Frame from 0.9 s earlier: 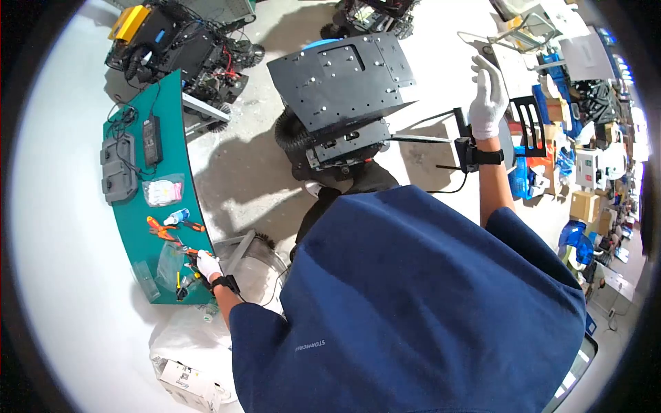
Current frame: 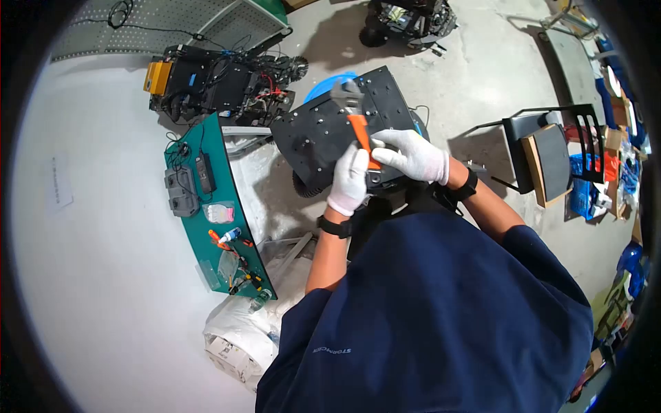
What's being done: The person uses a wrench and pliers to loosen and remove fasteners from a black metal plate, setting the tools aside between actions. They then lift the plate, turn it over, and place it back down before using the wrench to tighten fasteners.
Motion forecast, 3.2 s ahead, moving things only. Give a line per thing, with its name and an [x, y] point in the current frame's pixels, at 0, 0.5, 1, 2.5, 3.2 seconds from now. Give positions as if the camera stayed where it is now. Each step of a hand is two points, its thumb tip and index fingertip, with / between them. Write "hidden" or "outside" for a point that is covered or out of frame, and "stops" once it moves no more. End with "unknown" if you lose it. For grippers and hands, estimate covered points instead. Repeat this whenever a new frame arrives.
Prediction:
adjustable wrench with orange handle: [358, 125] [391, 108] [390, 73] [385, 79] [384, 75]
left hand: [362, 150]/[375, 144] [396, 143]/[400, 142] [343, 120]/[336, 112] [370, 95]/[355, 73] [369, 92]/[355, 76]
right hand: [376, 151]/[381, 147] [405, 118]/[408, 125] [404, 80]/[404, 91] [404, 81]/[388, 75] [401, 75]/[408, 71]

